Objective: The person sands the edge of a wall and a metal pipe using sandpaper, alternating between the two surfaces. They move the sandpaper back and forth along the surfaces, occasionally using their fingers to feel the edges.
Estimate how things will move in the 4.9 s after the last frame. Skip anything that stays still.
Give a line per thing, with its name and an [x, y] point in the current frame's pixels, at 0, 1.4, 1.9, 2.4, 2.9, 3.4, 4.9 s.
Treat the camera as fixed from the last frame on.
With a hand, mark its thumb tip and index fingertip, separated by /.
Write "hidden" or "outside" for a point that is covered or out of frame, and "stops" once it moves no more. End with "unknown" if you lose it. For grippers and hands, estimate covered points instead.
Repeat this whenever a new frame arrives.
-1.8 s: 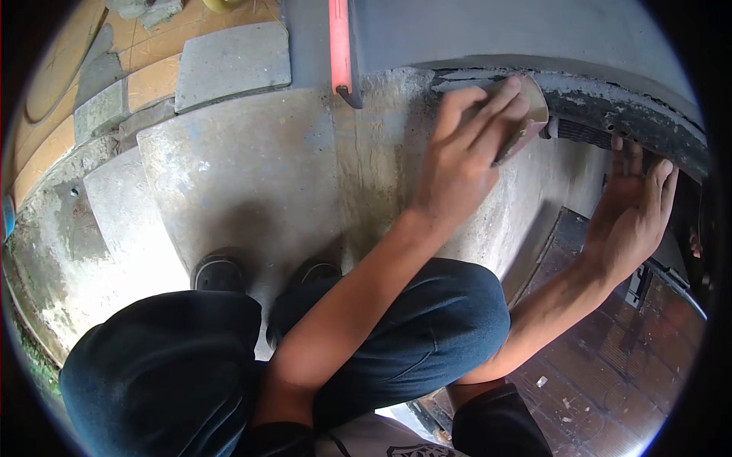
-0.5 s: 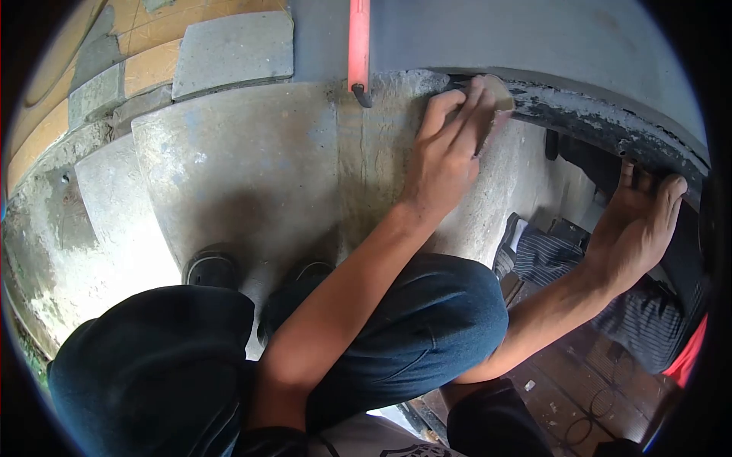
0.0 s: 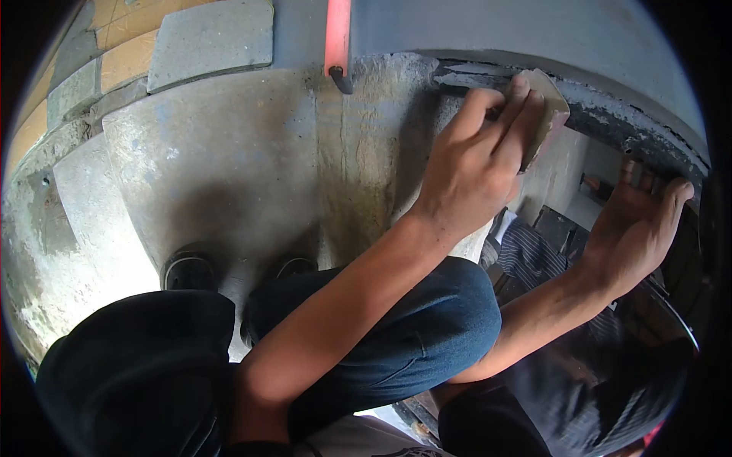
curled sheet of reddish-brown sandpaper: [544, 114] [483, 88] [536, 114] [559, 134] [516, 112] [540, 143] [593, 233]
left hand: [507, 132]/[530, 96] [471, 123]/[485, 90] [505, 126]/[533, 95] [512, 136]/[539, 103] [488, 136]/[515, 110] [497, 139]/[540, 120] [513, 237]/[543, 235]
right hand: [687, 191]/[678, 149] [687, 192]/[681, 151] [687, 189]/[677, 148] [687, 185]/[677, 149] [686, 189]/[676, 155] [687, 193]/[676, 153] [575, 212]/[583, 195]

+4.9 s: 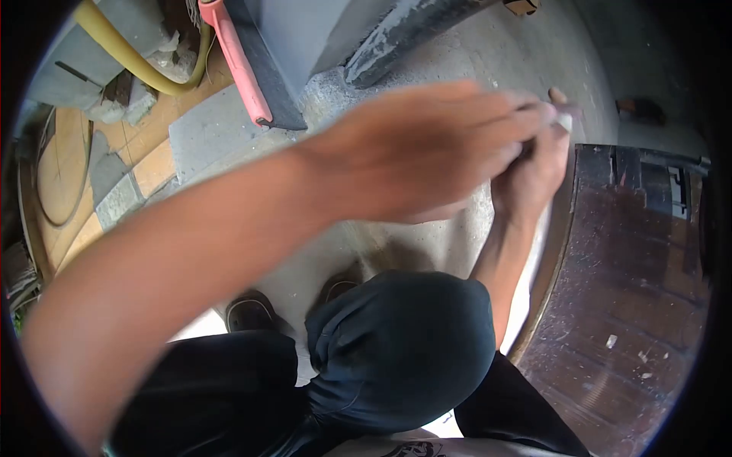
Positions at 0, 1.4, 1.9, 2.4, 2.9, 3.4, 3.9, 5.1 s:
curled sheet of reddish-brown sandpaper: [564, 117] [485, 44] [420, 47] [390, 60] [453, 28] [410, 42] [392, 50] [454, 25]
left hand: [459, 170]/[494, 151] [272, 337]/[276, 327] stops
right hand: [532, 109]/[540, 89] [397, 30]/[472, 22] [392, 21]/[443, 43] [380, 23]/[424, 52] [378, 19]/[426, 34] [369, 26]/[409, 45] [368, 26]/[411, 47] outside/[457, 26]

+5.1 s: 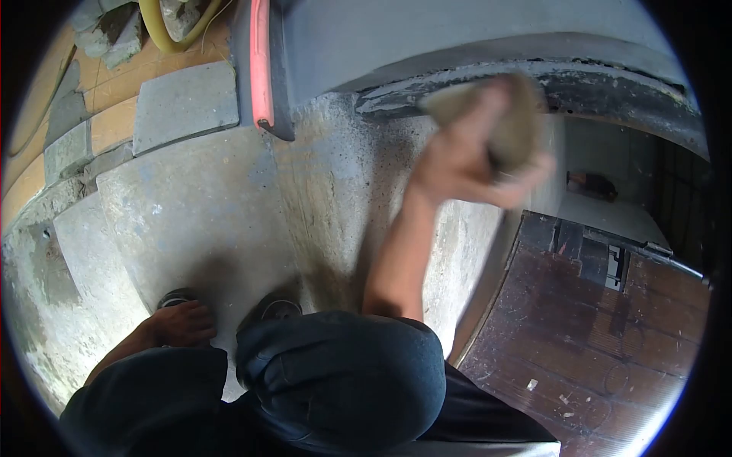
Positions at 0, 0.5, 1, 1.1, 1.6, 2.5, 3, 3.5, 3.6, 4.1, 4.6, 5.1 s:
curled sheet of reddish-brown sandpaper: [503, 117] [531, 114] [483, 128] [514, 125] [442, 122] [483, 118] [409, 122] [551, 189] [555, 201] [445, 155] [423, 134] [416, 127]
left hand: [205, 344]/[207, 332] [204, 344]/[208, 332] [204, 345]/[209, 332] [204, 346]/[208, 332] [202, 345]/[207, 332] [203, 345]/[209, 332] [206, 344]/[206, 334] [205, 343]/[208, 332] [200, 342]/[206, 331] [226, 237]/[236, 228] [383, 160]/[388, 112] [381, 144]/[377, 99]
right hand: [484, 73]/[501, 115] [507, 67]/[526, 100] [483, 88]/[519, 115] [495, 81]/[523, 107] [437, 85]/[465, 106] [452, 86]/[492, 103] [384, 113]/[415, 137] [544, 161]/[564, 165] [556, 179]/[571, 174] [444, 135]/[456, 135] [423, 115]/[446, 125] [414, 115]/[432, 118]

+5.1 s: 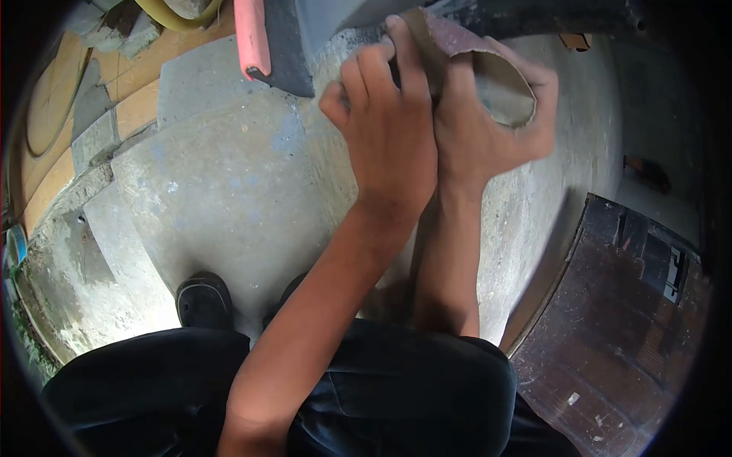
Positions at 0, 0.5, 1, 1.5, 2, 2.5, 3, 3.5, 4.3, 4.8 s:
curled sheet of reddish-brown sandpaper: [467, 63] [514, 84] [459, 65] [460, 53] [472, 57] [447, 53] [459, 66] [451, 63] [435, 54] [440, 50]
left hand: [421, 91]/[406, 26] [449, 113]/[430, 49] [421, 99]/[398, 39] [424, 95]/[404, 39] [431, 95]/[405, 29] [415, 100]/[385, 45] [418, 112]/[396, 61] [420, 107]/[401, 66] [417, 105]/[406, 76] [418, 102]/[396, 55]
right hand: [460, 43]/[488, 46] [489, 57]/[531, 74] [452, 48]/[476, 49] [463, 40]/[488, 51] [453, 38]/[480, 43] [430, 20]/[457, 35] [438, 42]/[452, 48] [427, 43]/[448, 38] [411, 38]/[437, 35] [412, 26]/[426, 30]

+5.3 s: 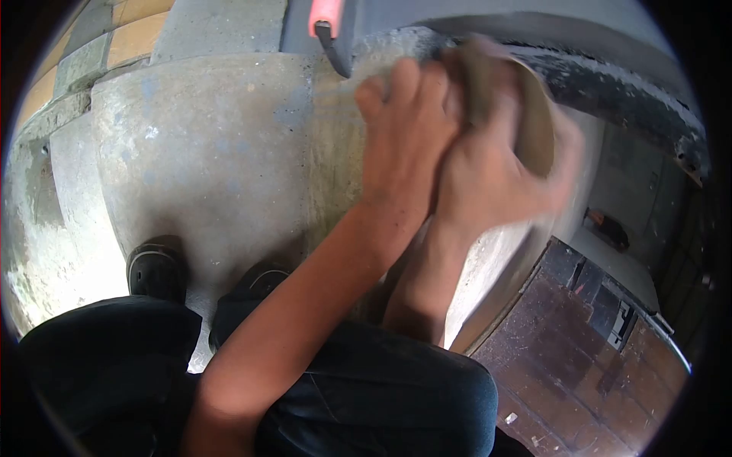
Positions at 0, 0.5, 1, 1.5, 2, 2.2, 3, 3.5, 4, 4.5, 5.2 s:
curled sheet of reddish-brown sandpaper: [503, 94] [565, 134] [627, 150] [546, 123] [592, 168] [583, 179] [655, 171] [656, 158] [655, 143] [588, 106] [629, 104]
left hand: [462, 123]/[459, 75] [485, 137]/[494, 68] [530, 129]/[542, 56] [495, 143]/[489, 83] [514, 161]/[529, 95] [503, 157]/[529, 90] [626, 157]/[695, 151] [629, 154]/[690, 161] [628, 170]/[686, 129] [542, 128]/[640, 121] [579, 130]/[678, 131]
right hand: [515, 67]/[522, 78] [583, 112]/[582, 137] [635, 144]/[634, 159] [594, 124]/[592, 147] [609, 170]/[611, 187] [614, 191]/[621, 204] [651, 257]/[681, 213] [661, 301]/[673, 224] [661, 302]/[665, 214] [651, 265]/[649, 203] [578, 163]/[554, 117]

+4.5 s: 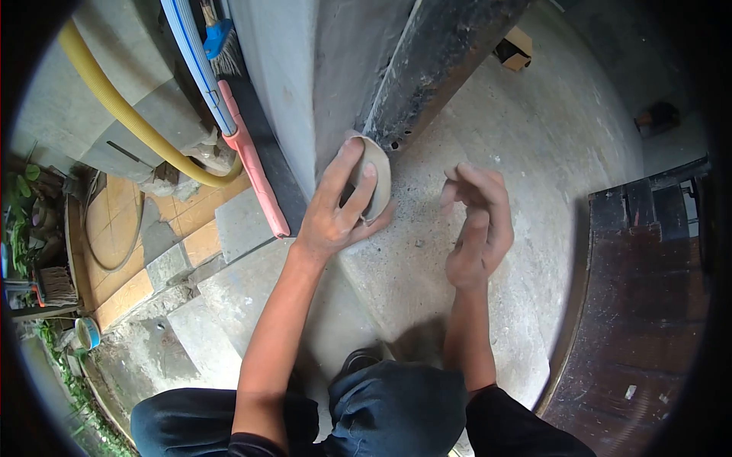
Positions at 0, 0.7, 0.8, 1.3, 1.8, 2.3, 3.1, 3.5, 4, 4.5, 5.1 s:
curled sheet of reddish-brown sandpaper: [372, 177] [374, 152] [371, 178] [375, 182] [394, 184] [369, 179] [486, 125] [456, 169] [594, 235] [501, 85] [512, 67]
left hand: [388, 199]/[375, 160] [399, 179]/[380, 131] [395, 191]/[371, 147] [396, 207]/[378, 153] [396, 201]/[390, 164] [401, 208]/[373, 149] [463, 166]/[463, 125] [455, 196]/[471, 153] [562, 300]/[574, 231] [165, 299]/[198, 253] [247, 436]/[247, 407]
right hand: [480, 211]/[458, 168] [420, 194]/[402, 176] [421, 195]/[400, 177] [420, 199]/[397, 178] [421, 201]/[398, 177] [425, 198]/[398, 177] [425, 203]/[404, 177] [419, 201]/[407, 177] [612, 342]/[574, 165] [442, 111]/[490, 55] [474, 82]/[516, 46]

